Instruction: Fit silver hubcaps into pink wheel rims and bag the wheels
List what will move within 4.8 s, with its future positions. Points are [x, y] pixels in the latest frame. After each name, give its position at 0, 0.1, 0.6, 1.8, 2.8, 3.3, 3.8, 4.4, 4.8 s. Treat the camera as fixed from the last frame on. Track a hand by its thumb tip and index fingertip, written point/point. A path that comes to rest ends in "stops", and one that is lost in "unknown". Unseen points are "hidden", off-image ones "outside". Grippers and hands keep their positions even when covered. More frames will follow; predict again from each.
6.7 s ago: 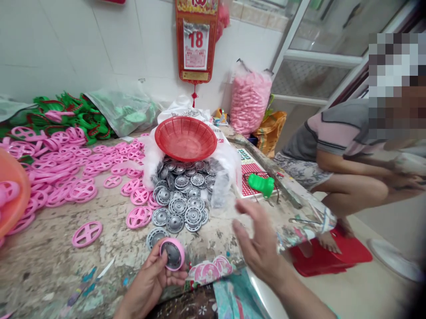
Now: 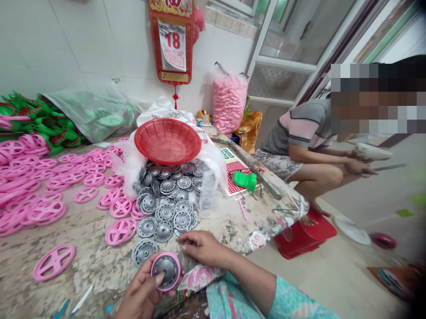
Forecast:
pink wheel with silver hubcap: [166, 271] [166, 271] [163, 273] hidden hidden hidden [166, 248] [163, 258] [155, 270]
silver hubcap: [182, 221] [182, 221] [182, 222] [151, 259] [153, 258] [154, 261] [154, 262] [177, 255] [178, 260]
left hand: [165, 271]/[163, 252] [166, 271]/[165, 253] [160, 267]/[163, 255] [165, 269]/[162, 245] [165, 273]/[160, 243] [168, 274]/[161, 243] [168, 273]/[165, 245] [160, 264]/[161, 251] [150, 262]/[149, 253]
right hand: [182, 249]/[176, 241] [183, 250]/[176, 242] [183, 225]/[184, 208] [154, 265]/[156, 272] [160, 261]/[157, 271] [159, 263]/[157, 271] [160, 265]/[153, 269] [187, 250]/[180, 261] [181, 251]/[184, 263]

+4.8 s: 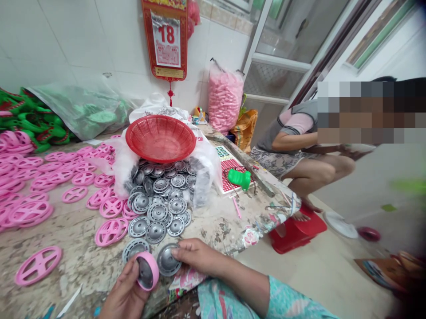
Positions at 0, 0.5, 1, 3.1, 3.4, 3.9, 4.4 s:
pink wheel with silver hubcap: [146, 270] [145, 274] [149, 259] hidden hidden hidden hidden
silver hubcap: [170, 260] [165, 261] [172, 244] [161, 272] [162, 270] [162, 267] [163, 266]
pink wheel rim: [39, 266] [39, 266] [39, 266] [39, 266] [39, 265] [70, 285] hidden
left hand: [141, 263]/[140, 253] [140, 266]/[139, 256] [148, 262]/[146, 250] outside [35, 278]/[38, 274] [78, 286]/[68, 271] unknown
right hand: [173, 251]/[176, 263] [168, 258]/[182, 264] [174, 243]/[175, 242] [163, 268]/[156, 257] [165, 266]/[158, 255] [164, 266]/[158, 253] [163, 263]/[160, 250]

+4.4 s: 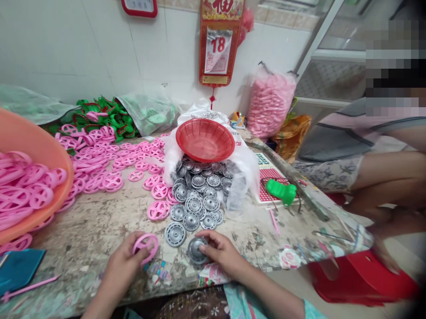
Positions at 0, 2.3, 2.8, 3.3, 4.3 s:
silver hubcap: [192, 222] [200, 225] [196, 251] [202, 240] [183, 247]
pink wheel rim: [158, 210] [158, 210] [158, 210] [162, 214] [182, 245]
right hand: [199, 247]/[196, 236] [199, 226]/[196, 217] [198, 246]/[195, 239] [204, 236]/[202, 227] [186, 247]/[185, 230]

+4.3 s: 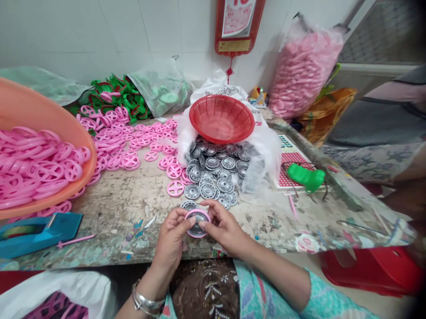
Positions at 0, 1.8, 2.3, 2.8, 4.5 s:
right hand: [201, 224]/[199, 208] [197, 233]/[188, 233] [200, 203]/[191, 191] [280, 143]/[276, 138] [195, 213]/[188, 209]

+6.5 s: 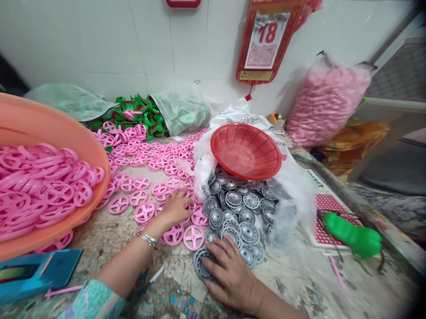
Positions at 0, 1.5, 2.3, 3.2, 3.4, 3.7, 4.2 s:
pink wheel rim: hidden [183, 191] [170, 211] [202, 259] [203, 257] [206, 254] [214, 265]
silver hubcap: [231, 237] [231, 237] [231, 237] [230, 238] [228, 237] [232, 236] [213, 260]
left hand: [191, 211]/[193, 206] [182, 195]/[181, 185] [170, 215]/[164, 212] [199, 265]/[196, 258] [196, 263]/[192, 257] [201, 263]/[197, 256] [210, 271]/[211, 259]
right hand: [210, 280]/[204, 261] [209, 277]/[204, 259] [210, 276]/[203, 260] [238, 260]/[229, 245] [231, 251]/[228, 237] [242, 236]/[236, 231] [224, 256]/[215, 245]

